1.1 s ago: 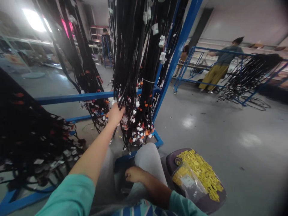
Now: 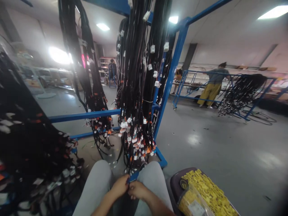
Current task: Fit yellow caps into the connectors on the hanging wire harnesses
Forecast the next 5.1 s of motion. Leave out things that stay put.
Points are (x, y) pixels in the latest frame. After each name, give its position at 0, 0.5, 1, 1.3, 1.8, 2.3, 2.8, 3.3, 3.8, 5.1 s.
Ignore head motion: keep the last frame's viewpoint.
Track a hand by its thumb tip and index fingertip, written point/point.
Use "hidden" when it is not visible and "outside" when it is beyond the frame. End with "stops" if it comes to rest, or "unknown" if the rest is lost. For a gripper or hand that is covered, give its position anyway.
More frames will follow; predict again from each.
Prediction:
bundle of black wire harnesses: (140, 81) (140, 81) (140, 81) (140, 81) (138, 64) (139, 57) (137, 52) (141, 45) outside hidden
left hand: (125, 186)/(131, 180) (122, 186)/(127, 180) (123, 155)/(124, 151) (126, 117)/(126, 115) (132, 74)/(131, 73) (127, 69)/(135, 71) (121, 61)/(133, 66) (130, 60)/(139, 58) (156, 1)/(163, 7) unknown
right hand: (130, 194)/(129, 194) (132, 201)/(129, 203) (138, 169)/(139, 166) (153, 123)/(156, 118) (150, 94)/(145, 94) (138, 99)/(141, 97) (138, 95)/(138, 96) (139, 95)/(139, 94) (151, 79)/(151, 79) outside/(142, 5)

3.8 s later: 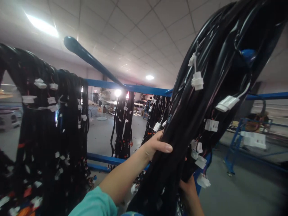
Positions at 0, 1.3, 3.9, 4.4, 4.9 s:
bundle of black wire harnesses: (198, 114) hidden (104, 104) (102, 103) (99, 105)
left hand: (171, 151)/(184, 135) outside (119, 81)/(122, 86) (116, 82)/(119, 85) unknown
right hand: (173, 174)/(176, 160) (141, 168)/(158, 149) (117, 130)/(123, 123) (118, 130)/(124, 124) (116, 130)/(123, 123)

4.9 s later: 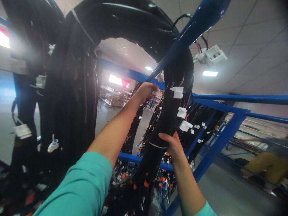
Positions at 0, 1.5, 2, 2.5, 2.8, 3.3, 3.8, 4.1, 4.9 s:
bundle of black wire harnesses: (170, 108) (167, 117) (164, 123) (164, 124) (163, 124) (162, 123) (161, 123) (157, 127) (147, 147)
right hand: (159, 134)/(161, 125) (158, 145)/(154, 131) (167, 146)/(151, 136) unknown

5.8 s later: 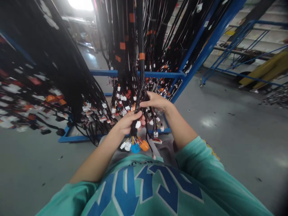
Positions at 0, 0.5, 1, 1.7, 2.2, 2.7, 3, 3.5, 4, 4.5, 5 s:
black harness with multicolored connectors: (142, 99) (137, 94) (134, 90) (135, 92) (136, 94) (133, 93) (132, 95) (134, 95) (136, 100) stops
left hand: (146, 110)/(144, 118) (134, 98)/(136, 102) (130, 95)/(131, 99) (129, 107)/(124, 110) (126, 108)/(126, 111) (126, 112)/(125, 113) (126, 115)/(124, 115) (122, 117)/(119, 118) (120, 115)/(121, 111) (129, 111)/(138, 115) (137, 111)/(142, 117)
right hand: (140, 105)/(140, 99) (134, 89)/(138, 96) (131, 88)/(135, 93) (130, 92)/(132, 98) (131, 101)/(136, 101) (131, 101)/(132, 101) (126, 104)/(128, 106) (131, 104)/(136, 107) (131, 102)/(135, 107) (136, 99)/(132, 100) (131, 99)/(132, 100)

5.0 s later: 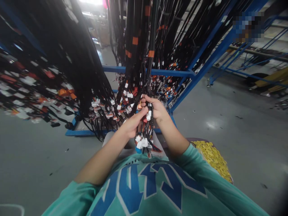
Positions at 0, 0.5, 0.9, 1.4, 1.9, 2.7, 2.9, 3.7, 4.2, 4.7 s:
black harness with multicolored connectors: (147, 96) (149, 96) (148, 95) (147, 96) (151, 98) (151, 98) (151, 97) (152, 95) stops
small yellow cap: hidden hidden hidden hidden hidden hidden hidden hidden (190, 128) (167, 124)
left hand: (149, 109)/(153, 114) (150, 114)/(151, 116) (151, 114)/(151, 116) (150, 121)/(151, 122) (159, 121)/(159, 119) (157, 119)/(158, 118) (158, 119)/(158, 118) (156, 120)/(157, 120) (157, 122)/(159, 122) (155, 122)/(156, 122)
right hand: (142, 95)/(143, 97) (153, 109)/(156, 105) (149, 122)/(150, 117) (159, 120)/(158, 114) (166, 123)/(165, 114) unknown

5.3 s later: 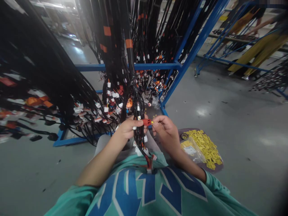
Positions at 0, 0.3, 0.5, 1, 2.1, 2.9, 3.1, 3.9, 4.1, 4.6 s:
left hand: (144, 123)/(146, 120) (144, 124)/(149, 119) (144, 124)/(147, 121) (144, 126)/(145, 124) (138, 110)/(151, 109) (145, 122)/(140, 122) (145, 122)/(142, 121) (140, 115)/(140, 119) (140, 116)/(140, 120) (141, 130)/(144, 130)
right hand: (153, 122)/(153, 125) (151, 122)/(150, 127) (150, 123)/(151, 125) (148, 125)/(151, 124) (149, 118)/(148, 115) (149, 124)/(147, 121) (147, 122)/(145, 119) (143, 128)/(138, 124) (143, 127)/(139, 126) (144, 121)/(140, 125)

